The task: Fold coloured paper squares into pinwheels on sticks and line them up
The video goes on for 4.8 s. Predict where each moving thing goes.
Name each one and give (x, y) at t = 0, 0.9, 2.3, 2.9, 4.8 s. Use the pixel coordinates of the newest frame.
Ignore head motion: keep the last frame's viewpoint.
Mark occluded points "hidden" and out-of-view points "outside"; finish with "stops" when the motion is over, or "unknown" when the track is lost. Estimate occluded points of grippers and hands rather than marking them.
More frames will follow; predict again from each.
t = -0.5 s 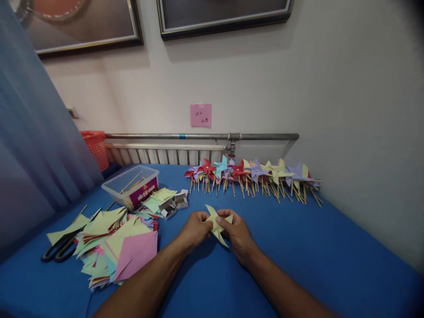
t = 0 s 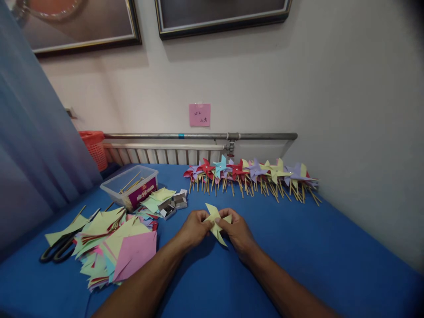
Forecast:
pale yellow paper pinwheel: (216, 223) (216, 226) (216, 223) (217, 222) (219, 215)

